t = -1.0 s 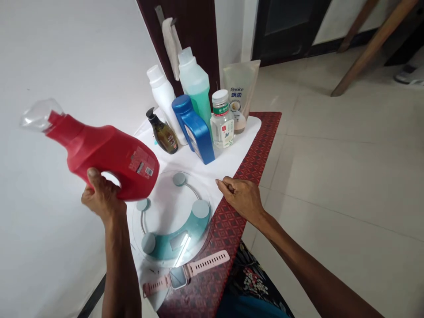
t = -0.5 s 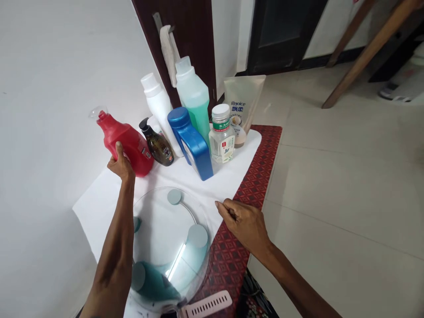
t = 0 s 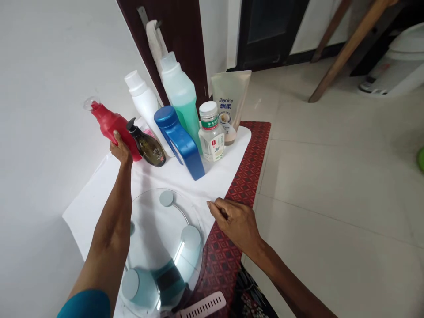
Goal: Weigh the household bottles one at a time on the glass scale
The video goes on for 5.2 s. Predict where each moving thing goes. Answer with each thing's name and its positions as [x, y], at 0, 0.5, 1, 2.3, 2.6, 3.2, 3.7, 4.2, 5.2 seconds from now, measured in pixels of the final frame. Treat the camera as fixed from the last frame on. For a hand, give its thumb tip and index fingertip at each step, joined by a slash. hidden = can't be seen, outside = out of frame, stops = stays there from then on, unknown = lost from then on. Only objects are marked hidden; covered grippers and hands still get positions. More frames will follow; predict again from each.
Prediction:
blue plastic bottle: [181, 144] [181, 144] [170, 150] [118, 227] [117, 228] [67, 191] [63, 183] [56, 181] [56, 181]
dark olive pump bottle: [148, 147] [148, 147] [148, 147] [148, 147] [148, 147] [148, 147] [148, 147] [146, 147] [109, 233]
left hand: [111, 129]/[119, 141] [209, 148]/[165, 132] [172, 155]/[161, 154] [56, 313]/[70, 280] [125, 258]/[104, 248] [68, 196]/[54, 202] [72, 183]/[44, 193] [158, 147]/[144, 141] [135, 227]/[121, 216]

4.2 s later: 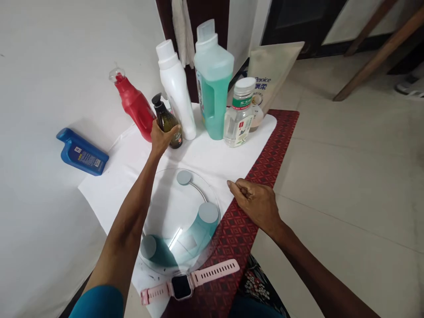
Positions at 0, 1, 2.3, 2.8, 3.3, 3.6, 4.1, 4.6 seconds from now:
red detergent bottle: [136, 107] [136, 107] [136, 107] [136, 107] [139, 107] [139, 111] [111, 137] [129, 198]
dark olive pump bottle: [168, 124] [141, 194] [87, 170] [87, 162] [84, 163] stops
left hand: [180, 126]/[164, 120] [160, 195]/[145, 185] [104, 172]/[86, 174] [104, 165]/[82, 169] [143, 110]/[139, 118] [138, 107]/[137, 122] [109, 142]/[104, 157] [121, 214]/[112, 233]

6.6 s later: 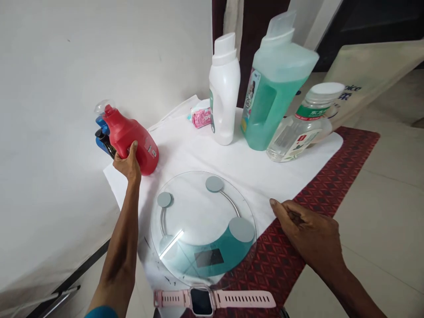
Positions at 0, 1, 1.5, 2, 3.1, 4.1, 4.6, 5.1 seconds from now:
red detergent bottle: [132, 141] [133, 121] stops
white detergent jug: [225, 91] [225, 85] [203, 105] [159, 141] [163, 183] [111, 168] [112, 158] [111, 144]
left hand: [134, 141]/[130, 151] [249, 85]/[235, 103] [206, 91]/[195, 115] [148, 144]/[134, 172] [112, 248]/[130, 240] [93, 183]/[97, 204] [109, 156]/[108, 169] [121, 139]/[91, 141]
right hand: [272, 202]/[286, 226] [282, 201]/[294, 226] [282, 201]/[288, 223] [276, 202]/[288, 225] [276, 204]/[294, 229] [272, 201]/[292, 227] [268, 200]/[288, 225] [276, 201]/[288, 225]

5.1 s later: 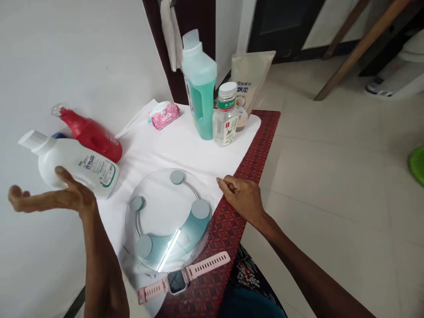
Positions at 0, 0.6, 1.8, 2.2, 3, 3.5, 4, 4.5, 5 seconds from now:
translucent jug of green liquid: [200, 87] [200, 78] [112, 198] [115, 194] [119, 189] [86, 157] [99, 153] stops
left hand: [72, 158]/[40, 166] [217, 69]/[207, 98] [45, 239]/[73, 248] [44, 275]/[95, 245] [99, 216]/[104, 241] [74, 161]/[76, 182] [81, 156]/[83, 163] [163, 121]/[137, 102] [172, 120]/[155, 113]

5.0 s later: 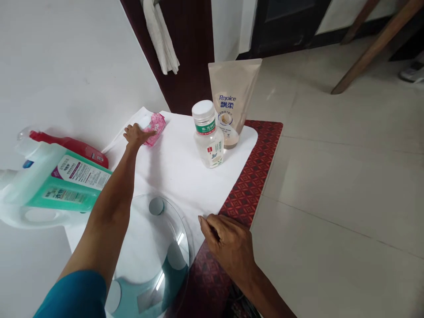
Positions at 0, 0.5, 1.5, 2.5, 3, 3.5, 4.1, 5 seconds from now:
pink wet wipes pack: [152, 129] [146, 155] [126, 261] [63, 252] [82, 245] stops
clear bottle with white cap: [209, 136] [209, 136] [209, 136] [209, 136] [209, 136] [208, 143] [197, 161] [118, 237]
left hand: [156, 135]/[138, 127] [148, 160]/[133, 154] [35, 303]/[51, 282] [72, 264]/[35, 266] [84, 263]/[59, 255] [81, 262]/[93, 240] [77, 269]/[100, 244] [77, 268]/[100, 247]
right hand: [202, 215]/[208, 237] [201, 218]/[208, 237] [190, 224]/[209, 242] [190, 226]/[208, 243] [190, 225]/[210, 243] [187, 171]/[214, 152] [175, 179]/[194, 171] [116, 267]/[138, 222]

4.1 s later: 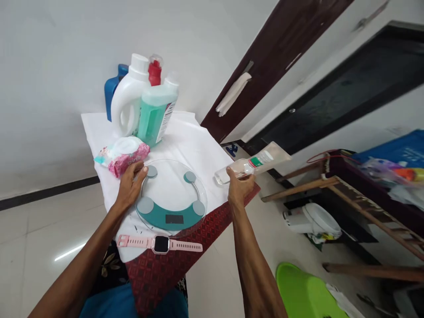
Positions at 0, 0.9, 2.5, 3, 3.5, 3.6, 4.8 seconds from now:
clear bottle with white cap: [242, 169] [187, 169] [174, 117] [177, 113] [177, 113] [177, 113] hidden
beige Rejoice conditioner tube: [275, 155] [275, 155] [275, 155] [275, 155] [265, 158] [262, 160] [197, 157]
right hand: [228, 167]/[242, 171] [189, 183]/[204, 171] [166, 125]/[176, 119] [249, 161]/[280, 160] unknown

